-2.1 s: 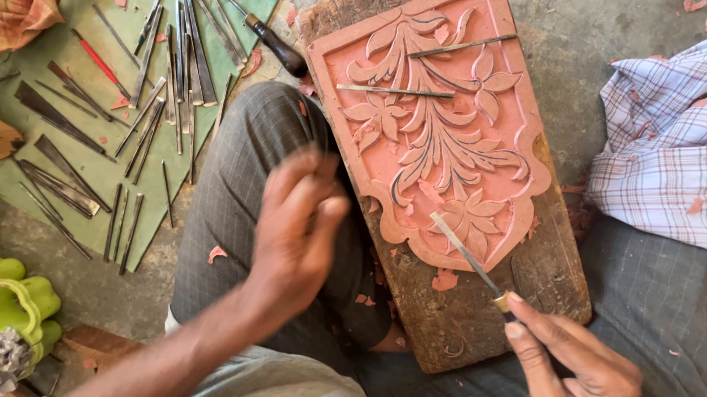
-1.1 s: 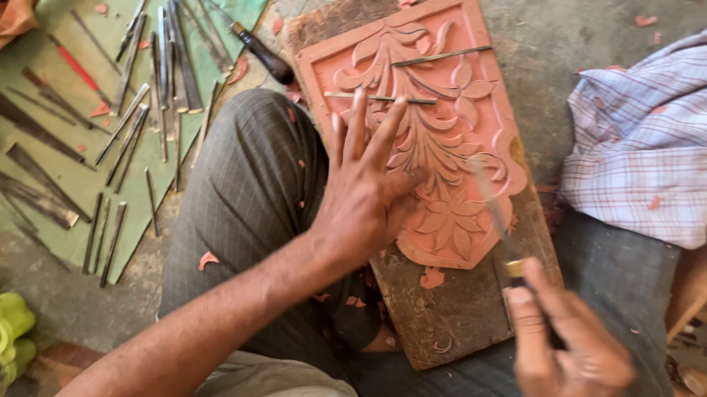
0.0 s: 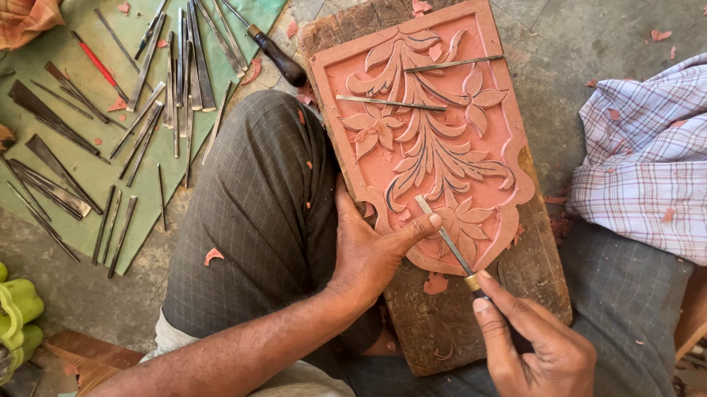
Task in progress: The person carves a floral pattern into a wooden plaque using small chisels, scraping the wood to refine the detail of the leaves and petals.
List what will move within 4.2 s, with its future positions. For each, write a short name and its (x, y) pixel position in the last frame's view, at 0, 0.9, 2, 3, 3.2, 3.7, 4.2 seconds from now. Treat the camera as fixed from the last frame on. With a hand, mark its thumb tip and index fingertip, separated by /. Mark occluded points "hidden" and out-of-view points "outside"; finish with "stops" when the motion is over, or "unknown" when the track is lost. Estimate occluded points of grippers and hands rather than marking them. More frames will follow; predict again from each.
flat chisel with dark wooden handle and brass ferrule: (471, 280) (550, 233) (511, 249) (434, 317) (414, 317) (230, 293) (126, 279)
left hand: (433, 220)/(369, 163) (437, 229)/(368, 158) (436, 230)/(371, 166) (405, 325)/(412, 306) (395, 303)/(402, 307) (191, 212)/(209, 206) (138, 277)/(127, 278)
right hand: (482, 307)/(487, 273) (557, 276)/(573, 241) (531, 282)/(536, 247) (448, 344)/(460, 306) (425, 353)/(441, 316) (438, 307)/(454, 265) (360, 290)/(367, 251)

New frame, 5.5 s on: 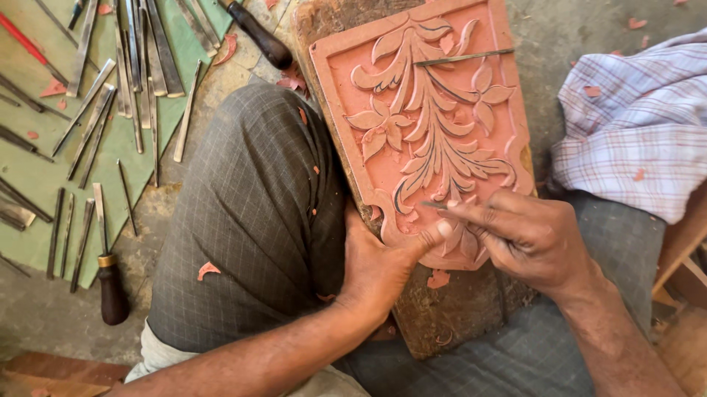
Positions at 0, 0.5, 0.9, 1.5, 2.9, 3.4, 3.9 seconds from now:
thin handleless steel chisel: (470, 215) (463, 211) (461, 211) (450, 220) (446, 221) (458, 212) (455, 219)
left hand: (444, 228)/(390, 184) (437, 211)/(397, 183) (436, 209)/(397, 183) (425, 219)/(402, 190) (420, 218)/(397, 189) (436, 211)/(402, 181) (427, 230)/(398, 192)
right hand: (487, 228)/(455, 202) (484, 225)/(454, 203) (483, 225)/(449, 202) (452, 225)/(437, 206) (445, 226)/(440, 206) (469, 226)/(449, 204) (464, 224)/(452, 203)

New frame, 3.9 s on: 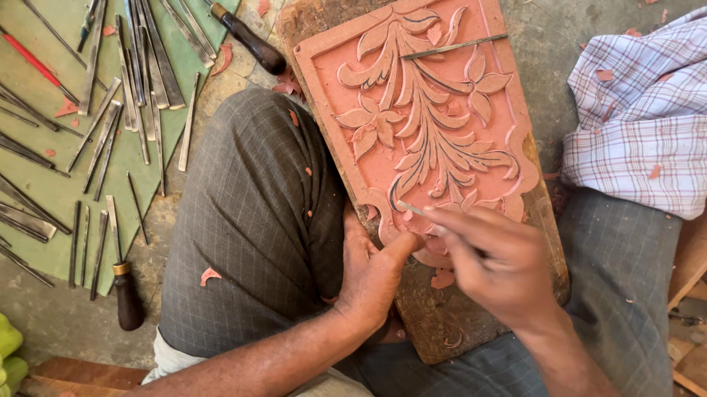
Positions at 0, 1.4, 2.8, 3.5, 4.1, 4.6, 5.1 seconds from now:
thin handleless steel chisel: (442, 223) (448, 249) (438, 239) (434, 241) (440, 224) (435, 250) (434, 239)
left hand: (415, 235)/(387, 195) (444, 222)/(436, 202) (434, 211)/(425, 214) (432, 211)/(426, 209) (428, 204)/(426, 209) (423, 187)/(422, 194) (426, 208)/(418, 212)
right hand: (449, 229)/(435, 208) (447, 253)/(457, 233) (430, 246)/(447, 220) (423, 246)/(444, 224) (435, 227)/(456, 201) (429, 260)/(444, 232) (428, 242)/(439, 219)

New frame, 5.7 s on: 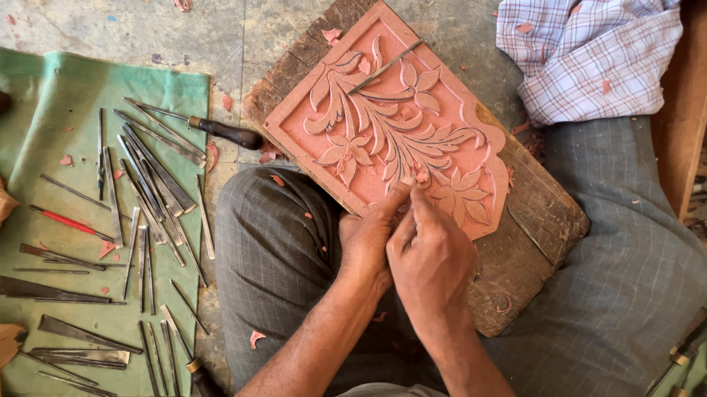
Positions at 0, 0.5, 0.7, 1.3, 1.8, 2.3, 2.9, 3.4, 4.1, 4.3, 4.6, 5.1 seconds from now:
thin handleless steel chisel: (418, 204) (422, 219) (423, 217) (426, 202) (420, 225) (415, 215) (469, 187) (425, 221) (423, 206) (425, 207) stops
left hand: (402, 185)/(406, 195) (405, 201)/(405, 205) (408, 199)/(406, 204) (406, 195)/(406, 196) (407, 204)/(407, 206) (402, 194)/(406, 206) (415, 204)/(374, 191) (412, 199)/(400, 200) (407, 189)/(398, 188) (409, 190)/(400, 186) (410, 197)/(398, 189) (409, 193)/(399, 192)
right hand: (413, 207)/(417, 186) (416, 229)/(423, 202) (419, 227)/(424, 201) (424, 204)/(424, 181) (413, 236)/(421, 209) (402, 217)/(410, 217) (466, 200)/(468, 169) (425, 221)/(424, 203) (420, 203)/(420, 187) (422, 208)/(421, 190) (424, 216)/(424, 200) (424, 211)/(424, 195)

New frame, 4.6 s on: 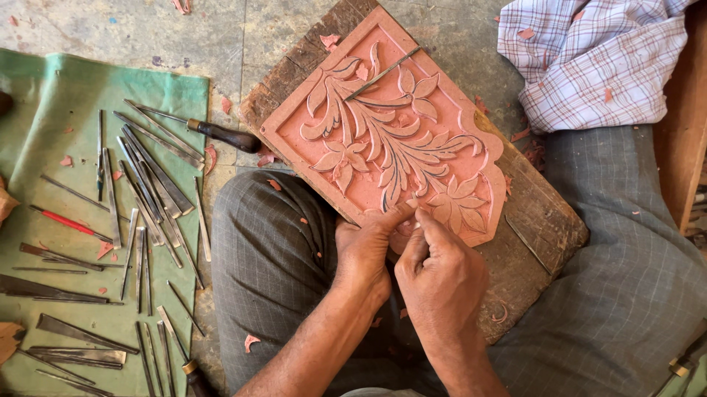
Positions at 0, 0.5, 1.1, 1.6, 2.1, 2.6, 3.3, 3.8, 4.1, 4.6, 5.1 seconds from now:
thin handleless steel chisel: (423, 226) (423, 221) (423, 226) (423, 214) (436, 220) (424, 225) (420, 222) (418, 216) (431, 208) (422, 216) (426, 210)
right hand: (420, 225)/(420, 209) (419, 219)/(420, 204) (422, 227)/(422, 207) (425, 214)/(423, 196) (438, 224)/(439, 199) (419, 228)/(422, 210) (416, 225)/(419, 206) (414, 216)/(417, 199) (429, 218)/(430, 197) (421, 217)/(420, 199) (424, 216)/(425, 194)

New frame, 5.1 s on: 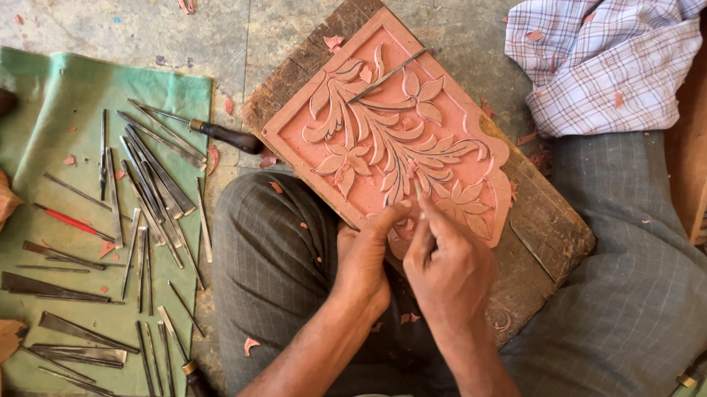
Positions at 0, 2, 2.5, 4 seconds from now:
thin handleless steel chisel: (425, 212) (367, 125) (403, 139) (414, 263)
left hand: (402, 209)/(400, 207) (387, 151)/(373, 137) (401, 141)/(394, 135) (408, 270)/(417, 250)
right hand: (424, 218)/(424, 195) (623, 292)/(648, 277) (626, 288)/(645, 273) (642, 305)/(646, 288)

